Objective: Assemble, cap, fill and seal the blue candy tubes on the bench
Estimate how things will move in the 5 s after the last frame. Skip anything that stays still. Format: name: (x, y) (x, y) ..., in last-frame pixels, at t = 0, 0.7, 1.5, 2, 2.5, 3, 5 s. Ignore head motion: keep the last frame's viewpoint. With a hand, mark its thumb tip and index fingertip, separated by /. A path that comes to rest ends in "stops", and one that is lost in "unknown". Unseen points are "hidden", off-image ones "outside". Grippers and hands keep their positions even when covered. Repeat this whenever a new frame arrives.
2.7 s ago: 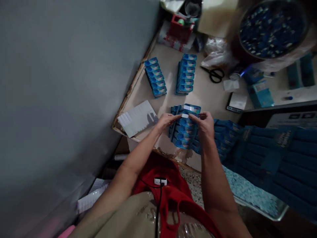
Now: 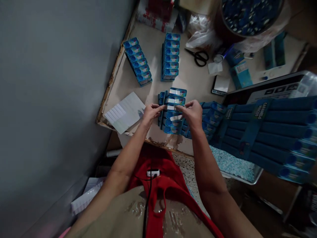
holographic sticker sheet: (125, 112) (125, 112) (128, 115) (122, 130) (125, 122) stops
holographic sticker strip: hidden hidden hidden hidden (132, 142) (158, 133) (171, 123)
holographic sticker strip: hidden hidden hidden hidden hidden (164, 149) (170, 130)
left hand: (165, 106)/(159, 107) (165, 114)/(162, 117) (123, 114)/(116, 106) (122, 120)/(120, 121) (120, 116)/(119, 115) (155, 132)/(151, 134) (164, 112)/(159, 105)

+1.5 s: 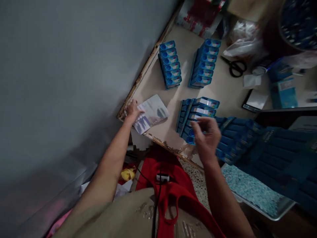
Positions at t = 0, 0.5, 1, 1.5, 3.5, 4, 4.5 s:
holographic sticker sheet: (150, 114) (146, 129) (147, 121) stops
bundle of blue candy tubes: (201, 120) (201, 120) (201, 120) (201, 120) (202, 119) (155, 102) (146, 81)
holographic sticker strip: (208, 102) (208, 102) (208, 102) (208, 102) (209, 100) (159, 84) (154, 67)
holographic sticker strip: (204, 111) (204, 111) (204, 111) (204, 111) (205, 109) (157, 92) hidden
holographic sticker strip: (201, 118) (201, 118) (201, 118) (201, 118) (203, 117) (155, 99) hidden
holographic sticker strip: hidden hidden (153, 143) (184, 140) (196, 131) hidden hidden
holographic sticker strip: hidden hidden hidden (188, 157) (193, 138) hidden hidden
left hand: (144, 112)/(139, 103) (147, 119)/(144, 119) (144, 114)/(142, 113) (180, 138)/(175, 138) (193, 119)/(186, 111) (153, 98)/(155, 98) unknown
right hand: (192, 121)/(196, 120) (146, 116)/(142, 109) (161, 134)/(161, 135) (190, 140)/(189, 142) (211, 125)/(210, 118) unknown

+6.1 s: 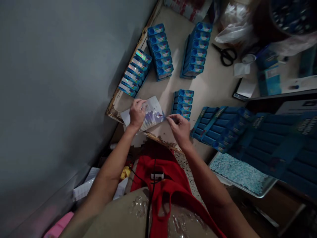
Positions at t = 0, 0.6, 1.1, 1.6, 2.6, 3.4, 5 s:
holographic sticker sheet: (146, 114) (140, 114) (140, 114) (140, 114) (140, 114) (149, 120) (136, 113)
holographic sticker strip: (162, 117) (179, 105) (182, 92) (183, 92) stops
left hand: (149, 105)/(149, 104) (176, 103)/(171, 101) (179, 89)/(175, 94) (176, 91)/(171, 93) (180, 97)/(175, 100) (150, 105)/(150, 106) (177, 105)/(173, 108)
right hand: (166, 117)/(166, 119) (184, 104)/(183, 107) (188, 90)/(186, 93) (187, 90)/(196, 92) (186, 97)/(192, 94) (162, 108)/(158, 103) (186, 106)/(185, 109)

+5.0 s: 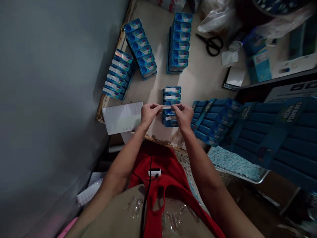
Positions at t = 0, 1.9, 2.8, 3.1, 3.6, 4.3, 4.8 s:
holographic sticker sheet: (123, 118) (124, 119) (125, 126) (127, 130) (128, 130) (133, 152) (132, 155)
left hand: (164, 105)/(161, 108) (131, 113)/(125, 111) (110, 127)/(105, 127) (115, 132)/(111, 125) (120, 131)/(116, 124) (135, 122)/(134, 123) (131, 124)/(129, 128)
right hand: (173, 104)/(173, 107) (177, 115)/(181, 112) (147, 118)/(148, 108) (148, 124)/(145, 116) (147, 124)/(148, 117) (139, 123)/(138, 114) (145, 130)/(143, 118)

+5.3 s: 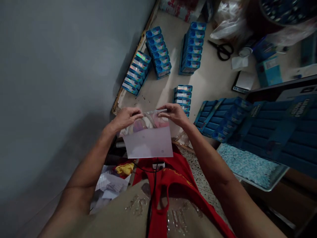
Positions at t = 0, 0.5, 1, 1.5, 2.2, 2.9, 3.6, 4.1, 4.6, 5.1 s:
holographic sticker sheet: (148, 134) (147, 137) (149, 133) (147, 119) (151, 119) (153, 116) (152, 117) (153, 115) (144, 109) (144, 109)
holographic sticker strip: hidden hidden hidden hidden hidden hidden hidden hidden (157, 118) (193, 123)
left hand: (143, 116)/(141, 120) (146, 118)/(144, 121) (135, 111)/(132, 112) unknown
right hand: (157, 116)/(157, 111) (158, 116)/(159, 119) (166, 114)/(169, 118) (145, 105)/(141, 101) (138, 118)/(134, 114) (139, 116)/(133, 109) (139, 115)/(131, 110) (138, 116)/(137, 114) (163, 118)/(163, 121) (196, 123)/(194, 126)

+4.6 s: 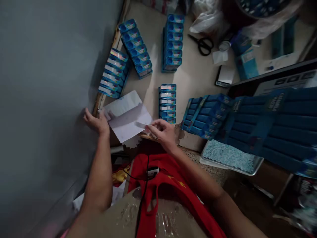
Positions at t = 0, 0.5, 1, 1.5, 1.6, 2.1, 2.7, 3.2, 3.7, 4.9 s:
holographic sticker sheet: (127, 116) (127, 116) (127, 116) (127, 116) (127, 116) (127, 116) (127, 116) (127, 116) (127, 116) (133, 126)
holographic sticker strip: (141, 125) (180, 126) (167, 120) (165, 115) stops
left hand: (107, 111)/(106, 106) (163, 113)/(161, 113) (164, 117)/(160, 118) (160, 114)/(159, 116) (160, 114)/(158, 116) (161, 113)/(156, 115) (168, 121)/(164, 123) (162, 119)/(160, 122) (165, 119)/(161, 121) (114, 122)/(114, 121)
right hand: (147, 125)/(148, 128) (182, 126)/(181, 129) (170, 121)/(170, 123) (171, 113)/(170, 115) (171, 112)/(170, 115) (172, 110)/(178, 112) (171, 116)/(176, 119) (172, 117)/(176, 117) (171, 117)/(179, 116) (124, 127)/(116, 122)

